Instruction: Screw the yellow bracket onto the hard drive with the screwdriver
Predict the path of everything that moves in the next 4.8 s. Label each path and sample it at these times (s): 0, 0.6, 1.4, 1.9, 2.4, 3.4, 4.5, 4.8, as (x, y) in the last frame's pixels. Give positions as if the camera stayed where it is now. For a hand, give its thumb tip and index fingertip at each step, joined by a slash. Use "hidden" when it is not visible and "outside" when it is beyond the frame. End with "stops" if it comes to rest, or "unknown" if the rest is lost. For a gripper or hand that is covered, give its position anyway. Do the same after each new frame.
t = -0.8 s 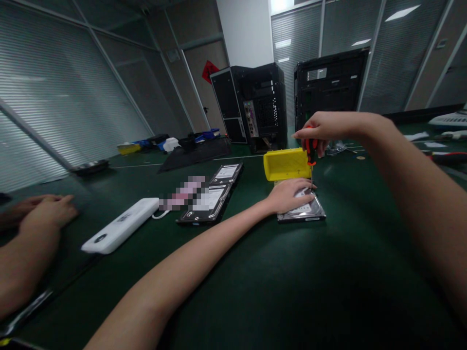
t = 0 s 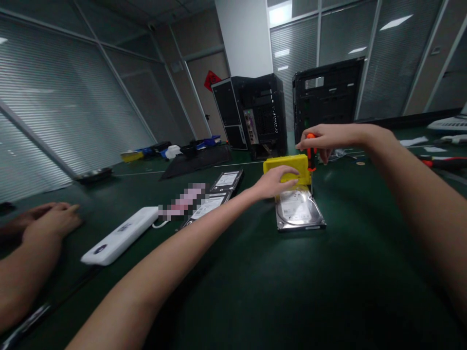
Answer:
orange and black screwdriver: (311, 158) (320, 129) (332, 123) (327, 128) (317, 153) (313, 155) (283, 176) (282, 178)
left hand: (296, 181)/(300, 174) (294, 177)/(297, 175) (298, 176)/(297, 174) (296, 174)/(295, 173) (279, 201)/(283, 198) (271, 226)/(285, 221) (284, 229)/(279, 219) (284, 228)/(281, 222)
right hand: (297, 151)/(302, 154) (312, 112)/(305, 108) (325, 104)/(322, 95) (318, 111)/(313, 101) (306, 147)/(303, 145) (299, 149)/(290, 142) (282, 170)/(271, 167) (281, 172)/(270, 169)

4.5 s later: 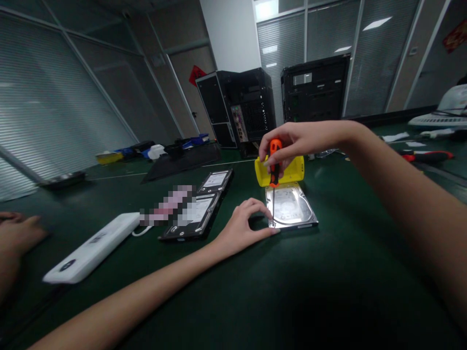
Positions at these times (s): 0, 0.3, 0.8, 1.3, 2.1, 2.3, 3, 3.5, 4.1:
orange and black screwdriver: (274, 175) (273, 177) (272, 179) (271, 181) stops
right hand: (273, 169)/(261, 166) (272, 172)/(260, 168) (271, 176)/(259, 172) (268, 178)/(259, 174) (267, 178)/(257, 174) stops

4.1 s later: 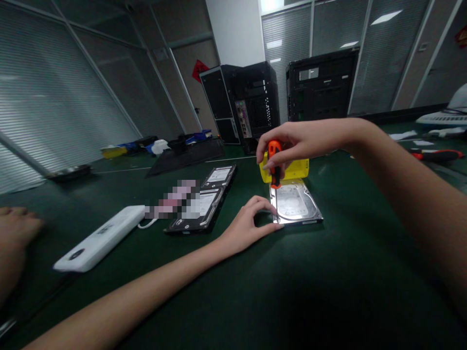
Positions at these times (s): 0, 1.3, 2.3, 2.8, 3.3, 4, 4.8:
right hand: (272, 171)/(262, 169) (270, 174)/(260, 168) (266, 173)/(260, 168) (266, 174)/(259, 169) (267, 174)/(257, 167) (260, 169)/(250, 168) (253, 166)/(254, 168)

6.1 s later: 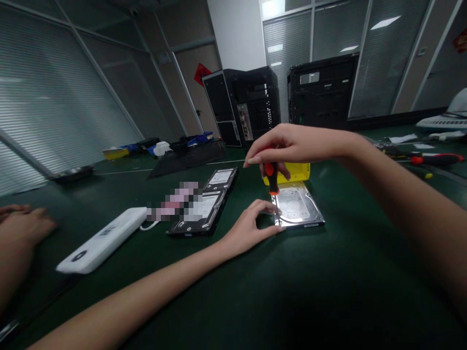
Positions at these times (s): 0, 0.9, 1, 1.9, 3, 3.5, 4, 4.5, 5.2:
right hand: (257, 166)/(250, 172) (257, 157)/(271, 173) (258, 160)/(274, 171) (252, 156)/(259, 166) (253, 166)/(270, 174) (251, 168)/(262, 172) (259, 165)/(257, 173) (255, 171)/(262, 176) (259, 163)/(262, 175)

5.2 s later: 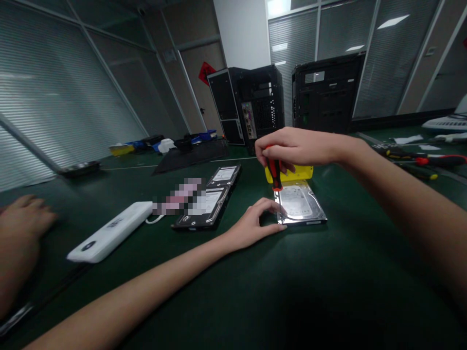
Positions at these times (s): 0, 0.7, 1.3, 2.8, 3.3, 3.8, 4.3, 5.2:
right hand: (264, 158)/(267, 170) (256, 169)/(261, 175) (259, 159)/(265, 171) (248, 158)/(266, 172) (261, 157)/(266, 169) (257, 166)/(268, 173) (260, 153)/(267, 172) (258, 167)/(265, 174)

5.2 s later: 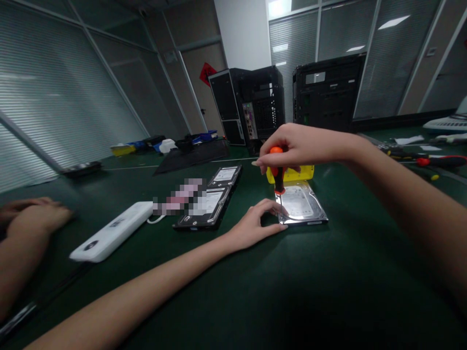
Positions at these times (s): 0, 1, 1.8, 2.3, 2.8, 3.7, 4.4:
right hand: (260, 167)/(267, 174) (267, 168)/(254, 171) (266, 170)/(258, 172) (264, 176)/(253, 161) (271, 183)/(257, 172) (272, 176)/(244, 167) (263, 172)/(244, 168)

